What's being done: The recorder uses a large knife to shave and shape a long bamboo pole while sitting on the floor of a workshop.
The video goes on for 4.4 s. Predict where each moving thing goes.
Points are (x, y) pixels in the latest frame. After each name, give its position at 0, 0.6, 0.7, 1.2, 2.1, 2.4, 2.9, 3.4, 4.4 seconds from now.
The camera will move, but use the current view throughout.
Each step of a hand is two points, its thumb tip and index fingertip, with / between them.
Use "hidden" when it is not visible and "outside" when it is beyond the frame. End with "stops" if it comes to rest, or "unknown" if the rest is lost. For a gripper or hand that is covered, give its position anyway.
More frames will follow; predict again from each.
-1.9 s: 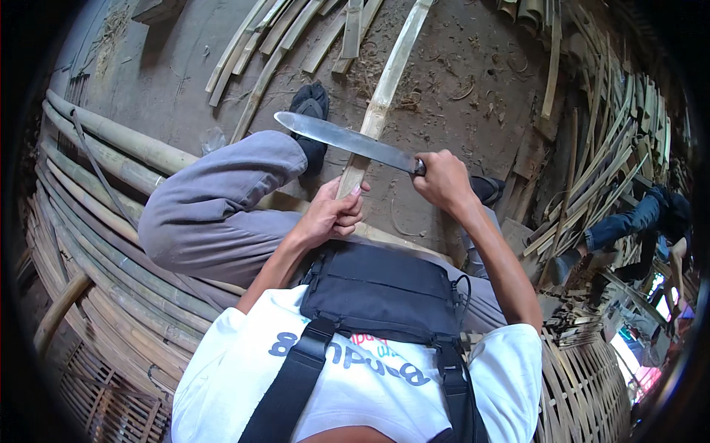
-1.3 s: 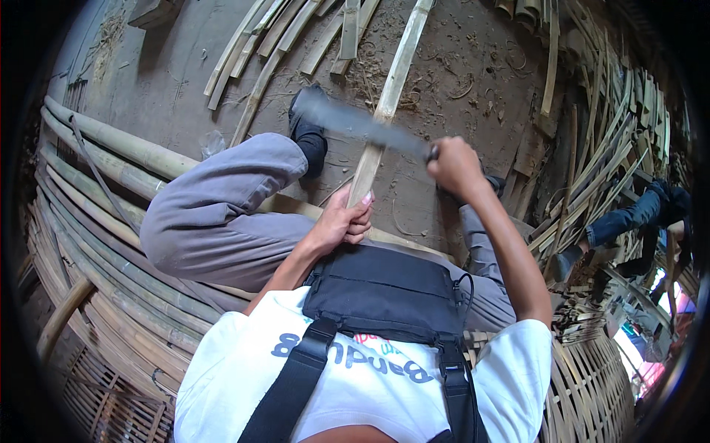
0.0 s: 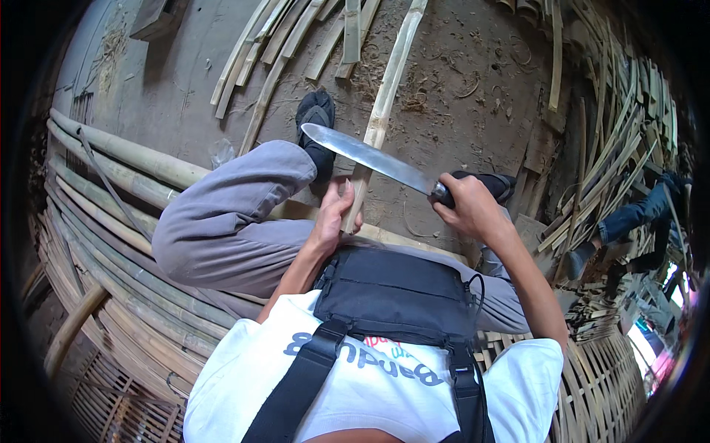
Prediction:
large knife with black handle: (382, 163) (369, 187) (377, 185) (380, 158) (400, 115) (401, 113) (416, 103) (400, 141) (388, 132)
long split bamboo strip: (384, 100) (392, 103) (395, 99) (396, 100) (399, 96) (399, 94) (404, 86) (394, 94) (379, 103)
left hand: (348, 181)/(361, 191) (366, 203)/(365, 210) (369, 202)/(366, 211) (377, 195)/(382, 206) unknown
right hand: (436, 205)/(444, 195) (435, 206)/(440, 198) (439, 201)/(440, 192) (439, 189)/(442, 183) (450, 160)/(451, 157) (453, 153)/(454, 152) (456, 143)/(458, 140) (453, 163)/(455, 156) (439, 169)/(440, 162)

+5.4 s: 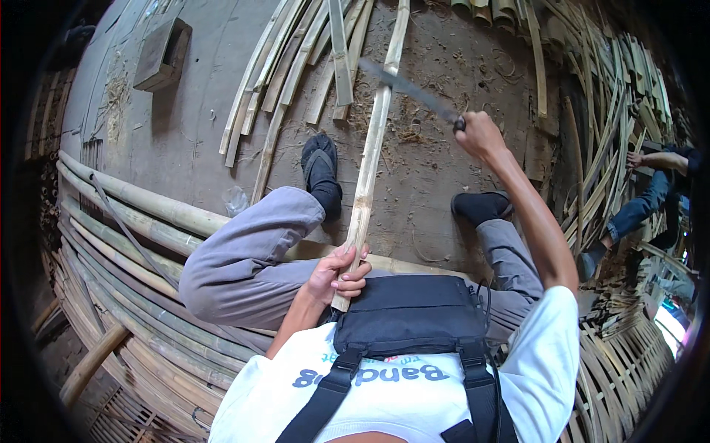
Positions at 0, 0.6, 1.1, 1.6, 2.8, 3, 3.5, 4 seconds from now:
large knife with black handle: (419, 96) (392, 151) (397, 152) (372, 167) (416, 87) (387, 160) (409, 80) (421, 83)
left hand: (351, 244)/(362, 254) (371, 247)/(370, 237) (365, 255)/(365, 251) (362, 258)/(364, 255) stops
right hand: (461, 139)/(461, 137) (446, 177)/(445, 175) (445, 181)/(444, 176) (434, 172)/(432, 167) (453, 133)/(453, 130) (449, 152)/(451, 149) (454, 110)/(455, 109) (452, 113)/(454, 111)

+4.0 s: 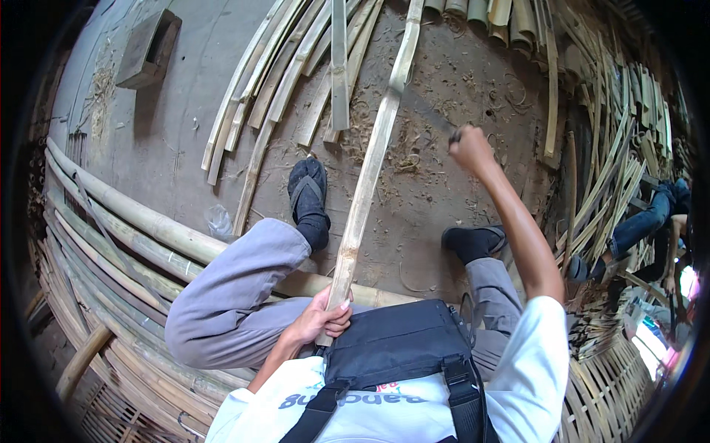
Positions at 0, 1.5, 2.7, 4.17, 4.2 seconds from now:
large knife with black handle: (425, 111) (395, 142) (393, 170) (426, 126) (425, 128)
long split bamboo strip: (366, 183) (294, 221) (323, 220) (335, 185) (334, 184)
left hand: (349, 305)/(351, 301) (231, 389)/(231, 382) (275, 301)/(269, 295) stops
right hand: (455, 148)/(456, 145) (431, 183)/(434, 181) (433, 201)/(433, 195) (448, 167)/(449, 167) (446, 169)/(448, 168)

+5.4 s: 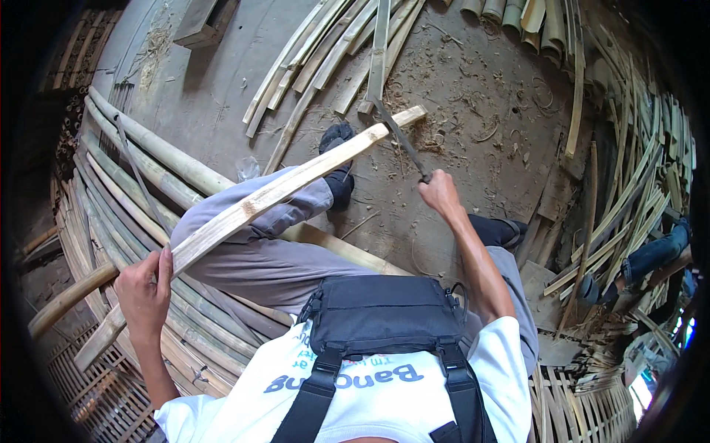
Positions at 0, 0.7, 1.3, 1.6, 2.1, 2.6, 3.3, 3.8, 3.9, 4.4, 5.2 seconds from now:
large knife with black handle: (405, 144) (442, 146) (406, 167) (402, 172) (421, 150) (427, 155) (428, 178) (416, 176) (409, 169) (403, 173) (415, 171)
long split bamboo strip: (253, 206) (265, 208) (258, 209) (260, 206) (271, 195) (267, 192) (235, 140) (233, 99) (224, 101) (235, 92) (235, 87)
left hand: (164, 253)/(159, 270) (165, 257)/(155, 273) (164, 257)/(158, 264) (161, 252)/(153, 266) (156, 251)/(151, 269) (152, 253)/(147, 268) (42, 216)/(49, 157) unknown
right hand: (420, 183)/(425, 186) (444, 186)/(449, 189) (424, 199)/(429, 202) (413, 205)/(415, 208) (423, 195)/(424, 199) (435, 191)/(439, 193) (418, 203)/(420, 208) (408, 194)/(411, 202) (409, 191)/(411, 198) (404, 196)/(404, 199) (407, 196)/(406, 200)

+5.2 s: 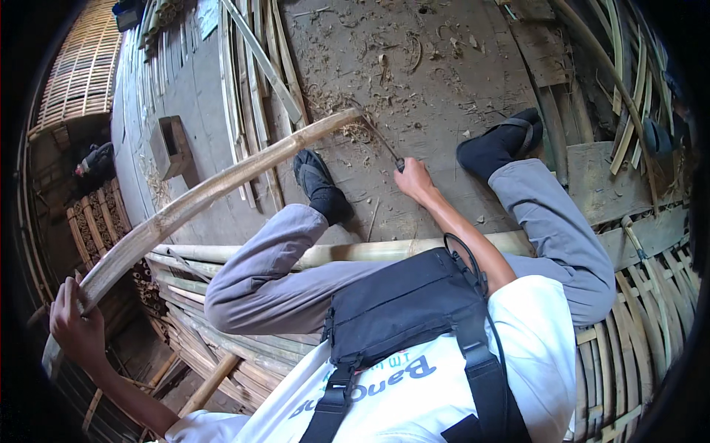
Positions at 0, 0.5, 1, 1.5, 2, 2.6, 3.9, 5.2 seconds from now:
large knife with black handle: (383, 141) (364, 146) (334, 153) (376, 140) (372, 152) (372, 137) (321, 144) (381, 141)
long split bamboo strip: (177, 212) (166, 225) (155, 243) (175, 238) (180, 242) (178, 237) (182, 242) (186, 234)
left hand: (74, 302)/(65, 278) (73, 307)/(64, 283) (85, 318)/(72, 289) (96, 322)/(84, 297) (89, 330)/(78, 307) (93, 327)/(78, 301) (104, 340)/(93, 314) (103, 329)/(88, 304)
right hand: (391, 168)/(396, 170) (376, 171)/(384, 173) (360, 178)/(369, 177) (382, 172)/(388, 171) (381, 172)/(386, 172) (391, 171)/(396, 172) (372, 173)/(375, 169) (396, 170)/(401, 171)

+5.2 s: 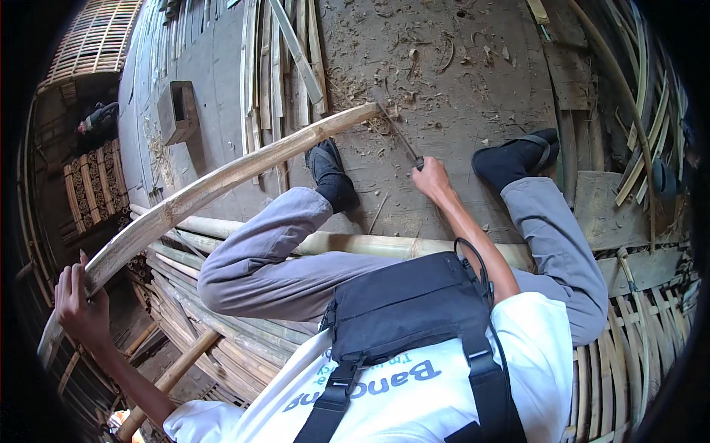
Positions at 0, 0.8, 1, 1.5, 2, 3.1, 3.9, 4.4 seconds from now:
large knife with black handle: (401, 135) (402, 130) (393, 128) (405, 132) (395, 130) (380, 149) (389, 147) (390, 150)
long split bamboo strip: (186, 200) (184, 210) (180, 209) (182, 208) (187, 214) (208, 226) stops
left hand: (85, 293)/(73, 264) (78, 306)/(64, 277) (73, 303)/(59, 278) (78, 297)/(65, 272) (111, 288)/(88, 274) (115, 302)/(99, 292) stops
right hand: (411, 167)/(415, 168) (413, 158)/(416, 157) (411, 157)/(415, 156) (417, 160)/(421, 160) (414, 163)/(421, 163) (412, 182)/(420, 179) (410, 185)/(417, 183) (417, 183)/(424, 182)

